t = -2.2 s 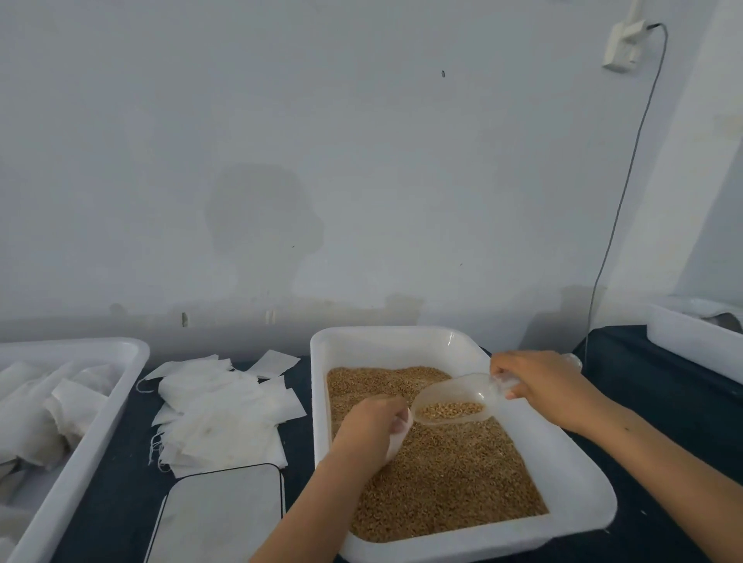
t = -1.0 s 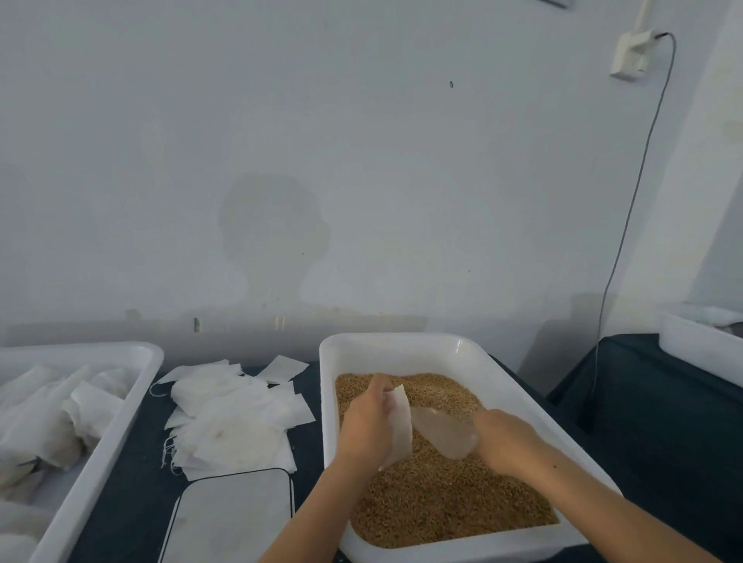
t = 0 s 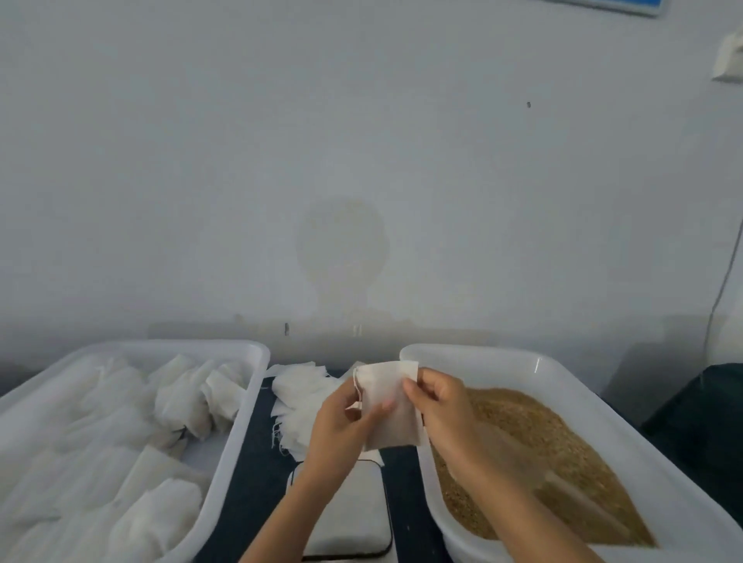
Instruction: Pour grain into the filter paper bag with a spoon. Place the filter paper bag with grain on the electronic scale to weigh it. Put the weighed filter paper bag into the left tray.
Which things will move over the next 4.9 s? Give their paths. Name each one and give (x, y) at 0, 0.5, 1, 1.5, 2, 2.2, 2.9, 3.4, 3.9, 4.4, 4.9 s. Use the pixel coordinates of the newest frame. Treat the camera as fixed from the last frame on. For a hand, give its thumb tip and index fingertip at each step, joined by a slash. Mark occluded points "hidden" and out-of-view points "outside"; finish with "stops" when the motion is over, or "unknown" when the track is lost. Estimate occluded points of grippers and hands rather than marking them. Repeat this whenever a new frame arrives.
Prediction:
white filter paper bag: (388, 405) (343, 467) (339, 475) (339, 476) (339, 476) (340, 473) (343, 469) (488, 412) (534, 445) stops
left hand: (388, 398)/(387, 388) (339, 448)/(312, 469) (311, 447)/(310, 445) (278, 448)/(280, 448) (285, 454)/(288, 448) (310, 447)/(318, 436) (343, 437)/(334, 436) (470, 369)/(467, 383) (497, 421)/(490, 433) (498, 428)/(492, 440) (496, 416)/(495, 427)
right hand: (402, 378)/(398, 398) (354, 445)/(357, 469) (367, 461)/(360, 446) (382, 457)/(375, 441) (378, 457)/(372, 443) (365, 457)/(362, 439) (359, 446)/(356, 424) (471, 436)/(482, 410) (539, 452)/(548, 422) (544, 452)/(544, 429) (538, 464)/(542, 442)

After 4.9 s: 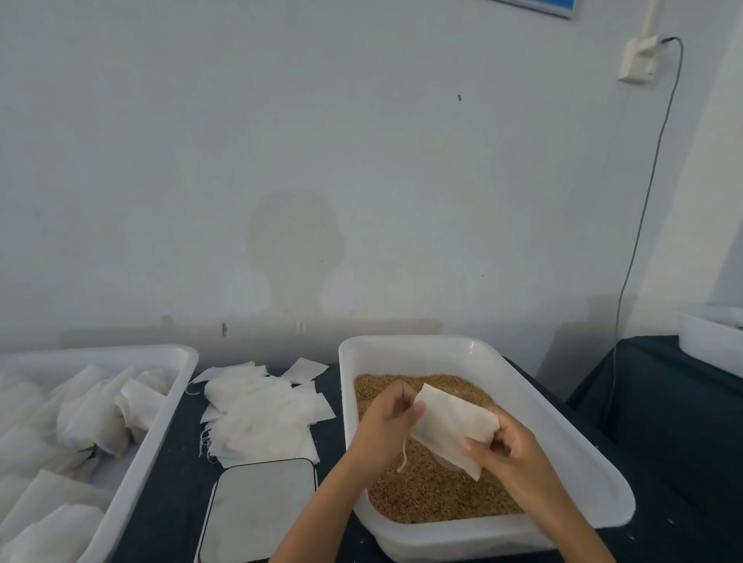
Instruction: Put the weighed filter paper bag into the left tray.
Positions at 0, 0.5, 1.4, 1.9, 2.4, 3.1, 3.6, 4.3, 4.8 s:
white filter paper bag: (453, 428) (433, 437) (259, 481) (268, 479) (271, 479) (271, 479) (271, 479) (204, 433) (78, 491)
left hand: (419, 403)/(417, 413) (437, 398)/(437, 399) (243, 451)/(219, 476) (246, 462)/(234, 475) (189, 469)/(193, 462) (200, 471)/(205, 462) (225, 460)/(225, 452) (203, 404)/(192, 404) (85, 472)/(91, 476)
right hand: (456, 445)/(460, 424) (431, 418)/(433, 416) (256, 452)/(281, 463) (273, 452)/(293, 464) (314, 448)/(315, 432) (308, 448)/(302, 434) (300, 453)/(288, 441) (231, 425)/(193, 411) (68, 423)/(76, 437)

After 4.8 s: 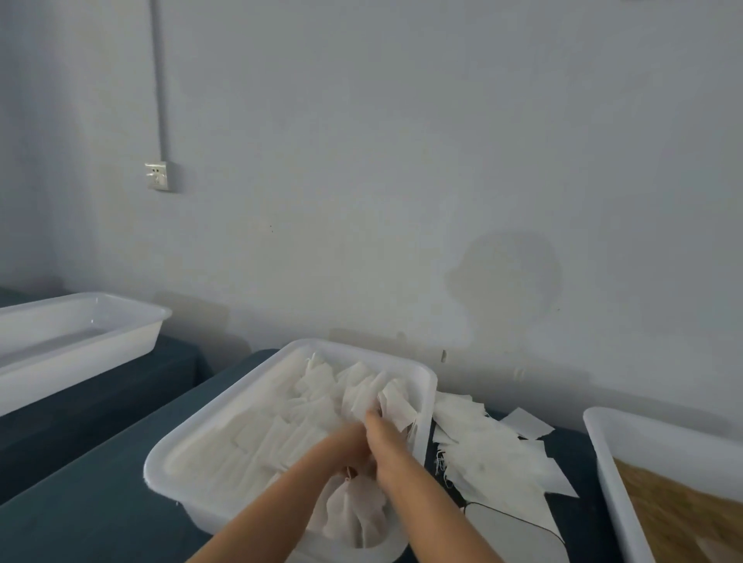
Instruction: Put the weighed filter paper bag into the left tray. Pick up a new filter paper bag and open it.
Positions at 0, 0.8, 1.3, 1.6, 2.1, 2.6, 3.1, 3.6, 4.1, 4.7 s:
white filter paper bag: (367, 467) (365, 452) hidden hidden hidden hidden hidden hidden hidden hidden
white filter paper bag: hidden hidden (484, 461) (481, 462) (627, 442) outside outside outside outside outside
left hand: (370, 453)/(367, 457) (350, 435)/(337, 401) (369, 411)/(370, 401) (370, 413)/(373, 406) (381, 410)/(395, 403) (674, 484)/(688, 487) outside outside outside outside
right hand: (368, 410)/(364, 421) (357, 415)/(350, 424) (465, 484)/(491, 451) (480, 474)/(489, 470) (637, 395)/(642, 414) outside outside outside outside outside

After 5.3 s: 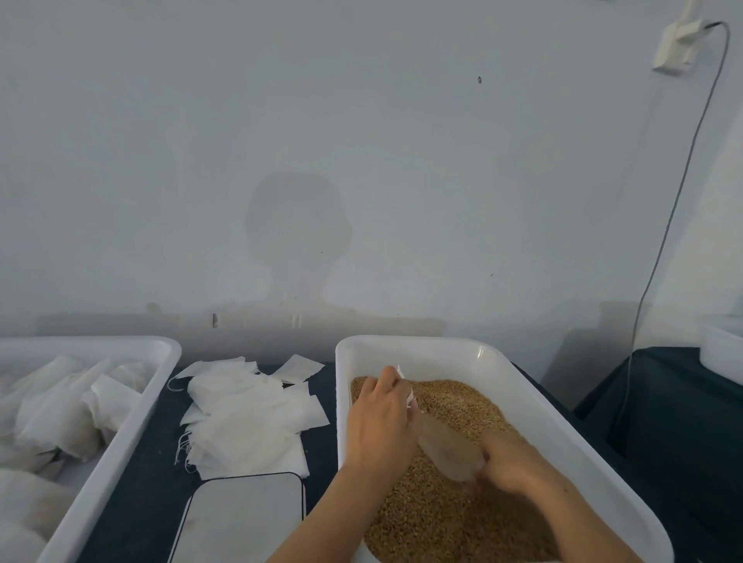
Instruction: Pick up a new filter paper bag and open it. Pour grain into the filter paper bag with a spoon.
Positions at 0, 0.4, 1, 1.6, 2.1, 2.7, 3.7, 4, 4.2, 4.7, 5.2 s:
clear plastic scoop: (462, 457) (467, 456) (467, 476) (494, 417) (489, 397) (500, 457) (501, 423) (483, 401) (478, 396) (504, 418) (472, 466)
white filter paper bag: (406, 392) (392, 390) (408, 415) (424, 437) (418, 454) (403, 415) (407, 455) (409, 458) (409, 461) (409, 442) (404, 420)
left hand: (412, 389)/(412, 391) (391, 387)/(390, 373) (395, 406)/(408, 401) (414, 427)/(422, 428) (422, 427)/(424, 428) (391, 397)/(396, 402) (407, 428)/(417, 431) (416, 432)/(419, 430) (417, 432)/(420, 427) (398, 410)/(411, 411) (391, 395)/(393, 400)
right hand: (480, 461)/(484, 466) (475, 426)/(466, 429) (497, 480)/(492, 465) (519, 417)/(520, 405) (521, 371)/(505, 372) (524, 433)/(508, 431) (531, 434)/(528, 419) (509, 394)/(504, 387) (495, 387)/(486, 378) (537, 392)/(513, 386) (497, 448)/(480, 445)

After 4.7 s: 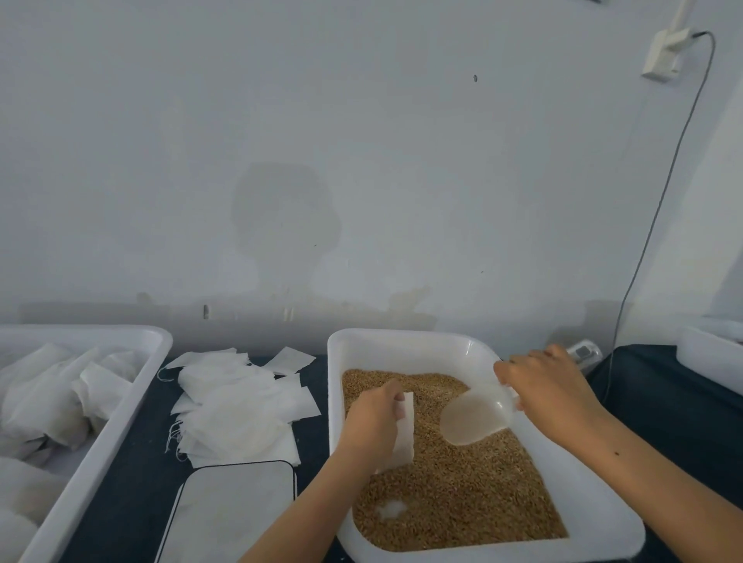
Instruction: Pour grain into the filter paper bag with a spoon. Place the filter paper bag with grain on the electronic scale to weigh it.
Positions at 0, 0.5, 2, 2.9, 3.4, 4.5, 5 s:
clear plastic scoop: (491, 409) (460, 455) (431, 464) stops
white filter paper bag: (399, 432) (394, 411) (243, 444) (242, 488) (242, 488) (189, 447) (8, 449)
left hand: (389, 401)/(402, 402) (383, 386)/(384, 391) (241, 442)/(214, 465) (160, 467)/(167, 461) (151, 476)/(161, 468) (200, 427)/(191, 411) (21, 427)/(19, 437)
right hand: (524, 385)/(501, 378) (484, 438)/(467, 435) (253, 426)/(267, 456) (297, 462)/(289, 443) (299, 465)/(293, 447) (201, 414)/(174, 414) outside/(23, 384)

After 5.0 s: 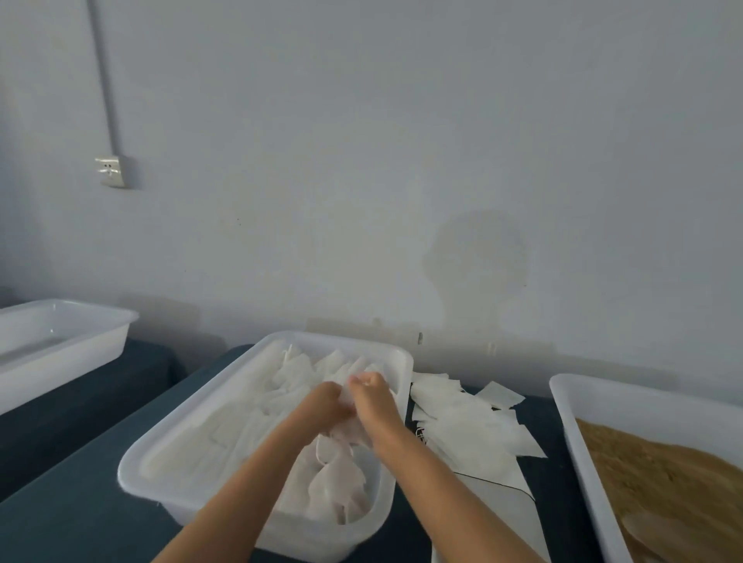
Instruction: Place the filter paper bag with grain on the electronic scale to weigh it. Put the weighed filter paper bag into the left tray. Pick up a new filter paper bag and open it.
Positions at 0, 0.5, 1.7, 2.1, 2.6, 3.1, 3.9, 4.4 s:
white filter paper bag: (349, 418) (341, 439) hidden hidden hidden hidden hidden hidden
white filter paper bag: hidden hidden (457, 431) (481, 395) (673, 461) (701, 509) stops
left hand: (352, 405)/(346, 412) (338, 443)/(334, 445) (377, 390)/(378, 391) (386, 370)/(394, 365) (647, 425)/(634, 434) (696, 457)/(704, 480) (702, 479)/(698, 485) (695, 482)/(689, 482)
right hand: (349, 378)/(352, 376) (342, 410)/(326, 435) (463, 429)/(467, 434) (503, 379)/(498, 392) (672, 423)/(689, 447) (695, 457)/(692, 484) (699, 465)/(713, 494) (701, 464)/(705, 491)

